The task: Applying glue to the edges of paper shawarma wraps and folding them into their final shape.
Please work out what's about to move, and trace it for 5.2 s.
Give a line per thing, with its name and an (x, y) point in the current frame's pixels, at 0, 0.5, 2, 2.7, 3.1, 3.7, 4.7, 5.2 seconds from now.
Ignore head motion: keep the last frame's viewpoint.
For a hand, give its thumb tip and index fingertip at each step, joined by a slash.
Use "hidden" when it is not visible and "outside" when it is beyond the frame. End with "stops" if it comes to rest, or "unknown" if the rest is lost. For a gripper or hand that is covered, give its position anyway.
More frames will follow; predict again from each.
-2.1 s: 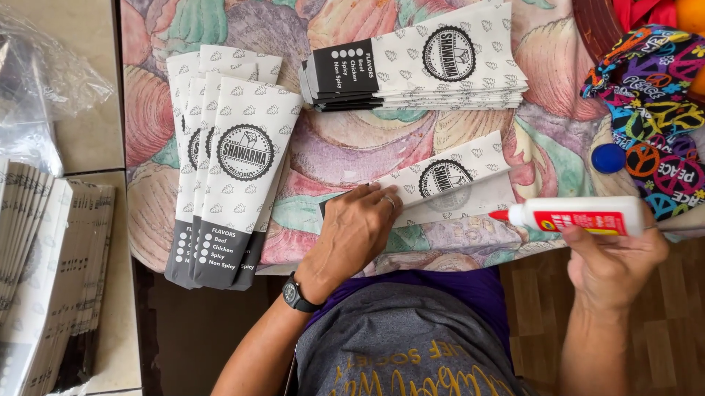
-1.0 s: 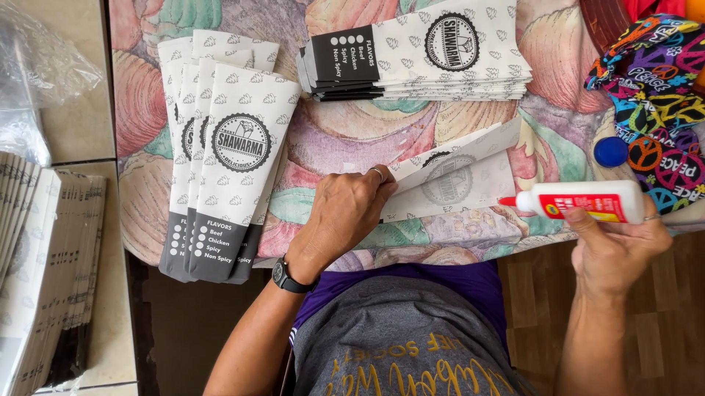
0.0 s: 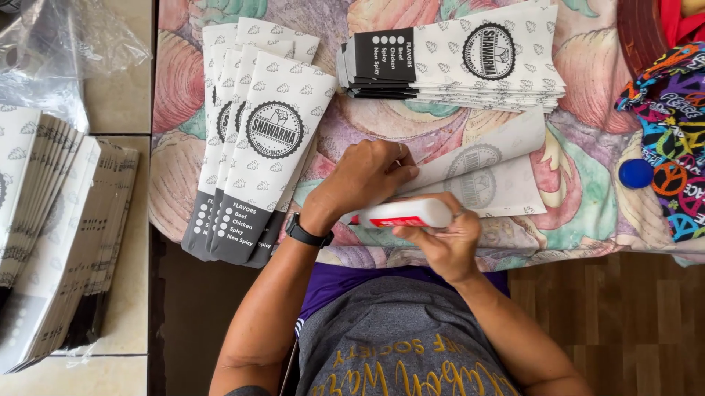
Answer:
white glue bottle with red nozzle: (403, 215) (593, 194) stops
black and white shawarma paper wrapper: (454, 174) (448, 187) (442, 192) (442, 192) (440, 193) (429, 193) (437, 191) (319, 168)
black and white shawarma paper wrapper: (462, 53) (462, 53) (462, 53) (462, 53) (462, 53) (462, 53) (462, 53) (468, 77)
left hand: (411, 172)/(407, 173) (404, 217)/(418, 198) (357, 218)/(367, 207) (382, 232)/(391, 216) (450, 201)/(448, 162) (388, 216)/(359, 170) (408, 231)/(399, 186) (282, 191)/(259, 162)
right hand: (392, 232)/(410, 208) (604, 182)/(630, 164) (496, 216)/(494, 219) (457, 212)/(476, 155) (455, 219)/(477, 153) (413, 270)/(442, 162) (525, 201)/(546, 162) (482, 115)/(482, 99)

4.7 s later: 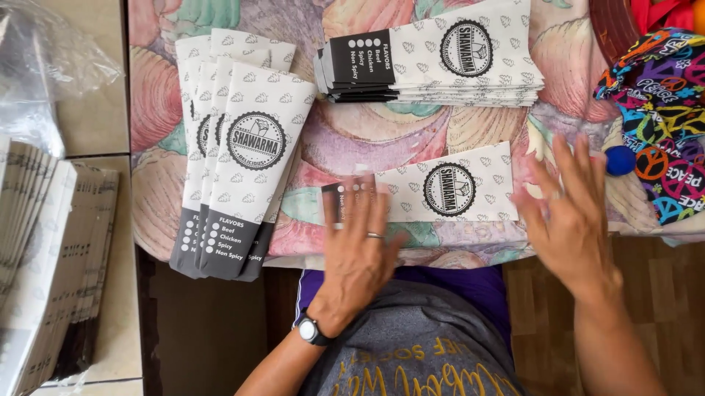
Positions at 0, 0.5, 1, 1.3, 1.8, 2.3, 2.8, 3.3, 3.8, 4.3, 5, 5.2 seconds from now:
white glue bottle with red nozzle: (581, 187) (581, 187) (581, 187) (586, 195) (597, 206) (565, 197) (536, 199) (390, 206) (572, 178) (580, 183) stops
black and white shawarma paper wrapper: (424, 190) (302, 175) (245, 173) stops
black and white shawarma paper wrapper: (438, 53) (447, 74) (428, 178) (426, 178) (426, 178) (430, 176) (433, 173) (433, 166) (426, 178) (425, 180) (418, 191) (416, 194)
left hand: (398, 232)/(385, 189) (265, 202)/(240, 174) (323, 185)/(330, 168) (395, 208)/(395, 185) (377, 207)/(392, 196) (385, 176)/(373, 196) (383, 166)/(368, 172) (377, 157)/(370, 167) (392, 206)/(391, 187) (409, 245)/(413, 196) (416, 250)/(409, 189) (403, 255)/(407, 196)
right hand: (511, 194)/(529, 155) (464, 111)/(463, 95) (570, 195)/(611, 173) (589, 205)/(605, 186) (591, 212)/(620, 192) (556, 202)/(590, 184) (528, 201)/(552, 197) (383, 219)/(398, 197) (582, 172)/(620, 158) (429, 260)/(444, 195) (418, 228)/(421, 162) (455, 201)/(464, 148)

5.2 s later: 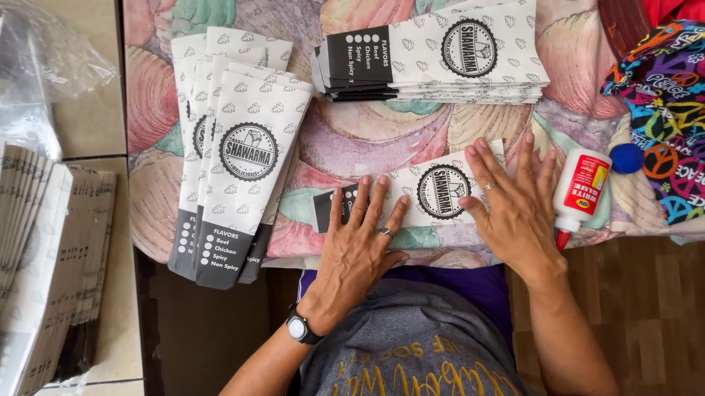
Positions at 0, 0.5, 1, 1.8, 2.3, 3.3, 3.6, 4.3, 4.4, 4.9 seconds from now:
white glue bottle with red nozzle: (580, 189) (580, 189) (580, 189) (594, 197) (606, 195) (386, 207) (575, 181) (587, 191) stops
black and white shawarma paper wrapper: (419, 196) (338, 178) (230, 159) stops
black and white shawarma paper wrapper: (439, 51) (443, 53) (437, 170) (438, 176) (437, 175) (441, 165) (436, 177) stops
left hand: (405, 257)/(409, 197) (289, 208)/(273, 194) (285, 185)/(302, 164) (385, 178)/(387, 198) (390, 174)/(374, 188) (388, 157)/(386, 167) (396, 185)/(380, 190) (413, 245)/(413, 192) (395, 250)/(385, 191) (414, 245)/(426, 201)
right hand: (458, 204)/(468, 149) (466, 97)/(463, 57) (494, 190)/(499, 172) (588, 205)/(640, 178) (602, 198)/(647, 191) (384, 224)/(407, 197) (579, 187)/(620, 164) (463, 244)/(480, 188) (483, 231)/(507, 180) (491, 223)/(511, 182)

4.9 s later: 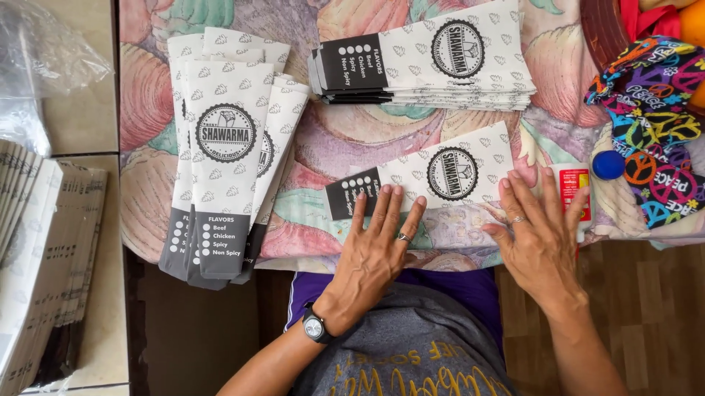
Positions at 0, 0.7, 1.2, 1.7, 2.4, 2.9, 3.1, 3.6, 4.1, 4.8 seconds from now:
white glue bottle with red nozzle: (573, 198) (573, 198) (573, 198) (573, 198) (573, 198) (573, 198) (573, 198) (564, 207) (540, 210) (541, 203)
black and white shawarma paper wrapper: (425, 179) (247, 153) (236, 161) stops
black and white shawarma paper wrapper: (430, 53) (430, 53) (430, 53) (435, 109) (424, 128) (400, 150) (385, 158) (414, 185) (419, 183) (418, 181)
left hand: (409, 246)/(421, 201) (205, 180)/(180, 165) (344, 129)/(335, 104) (378, 144)/(388, 128) (385, 174)/(392, 124) (407, 168)/(401, 120) (396, 197)/(396, 147) (404, 215)/(412, 186) (406, 179)/(382, 188) (403, 173)/(380, 180)
right hand: (484, 224)/(502, 183) (552, 22)/(551, 17) unknown

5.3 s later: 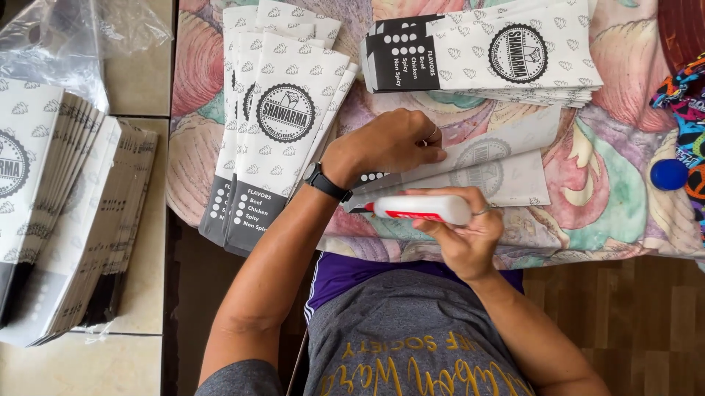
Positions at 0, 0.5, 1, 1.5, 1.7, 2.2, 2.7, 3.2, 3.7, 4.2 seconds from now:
white glue bottle with red nozzle: (421, 209) (620, 197) (645, 197) (645, 197) (645, 197) (645, 197) (630, 201) (671, 239) (598, 227) (647, 228)
black and white shawarma paper wrapper: (457, 165) (451, 179) (453, 179) (451, 181) (448, 211) (264, 147) (271, 150) stops
black and white shawarma paper wrapper: (487, 55) (487, 55) (487, 55) (487, 55) (486, 60) (472, 196) (470, 194) (471, 194) (483, 191) (482, 192)
left hand: (441, 157)/(426, 163) (436, 207)/(439, 181) (441, 249)/(453, 195) (438, 251)/(441, 189) (413, 237)/(465, 208) (239, 147)/(225, 148) (452, 226)/(451, 196) (450, 220)/(447, 204) (454, 191)/(444, 202) (443, 182)/(433, 188)
right hand: (406, 222)/(425, 197) (634, 188)/(680, 184) (453, 259)/(473, 193) (526, 139)/(544, 116) (505, 101)/(509, 41) (478, 234)/(487, 207) (619, 218)/(634, 196) (645, 247)/(680, 227) (571, 235)/(602, 230) (624, 232)/(678, 226)

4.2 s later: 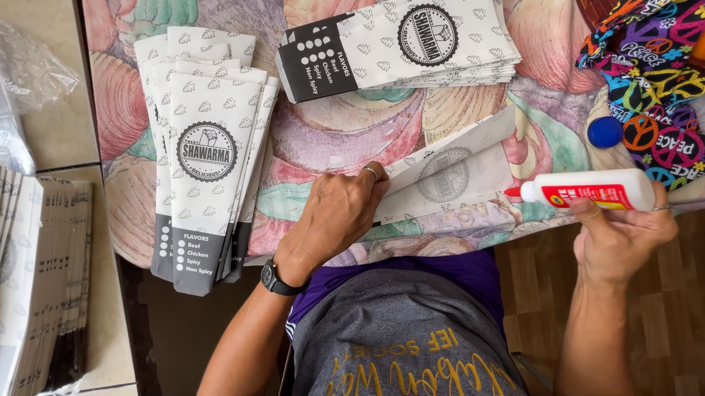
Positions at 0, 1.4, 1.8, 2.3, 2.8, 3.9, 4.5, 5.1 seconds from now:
white glue bottle with red nozzle: (586, 191) (563, 173) (572, 181) (572, 181) (572, 181) (564, 186) (584, 180) (399, 217)
black and white shawarma paper wrapper: (423, 183) (418, 187) (414, 189) (417, 193) (195, 168) (213, 172) stops
black and white shawarma paper wrapper: (400, 44) (400, 44) (400, 44) (400, 44) (411, 96) (416, 175) (415, 176) (420, 168)
left hand: (381, 180)/(374, 188) (395, 237)/(414, 208) (332, 246)/(386, 214) (388, 236)/(414, 206) (162, 202)/(127, 185) (367, 186)/(365, 211) (378, 184)/(357, 204) (370, 174)/(365, 179)
right hand: (574, 196)/(623, 181) (566, 169)/(582, 147) (463, 242)/(483, 185) (483, 154)/(498, 137) (434, 106)/(426, 101) (562, 190)/(612, 177) (581, 179)/(631, 172) (396, 224)/(420, 198)

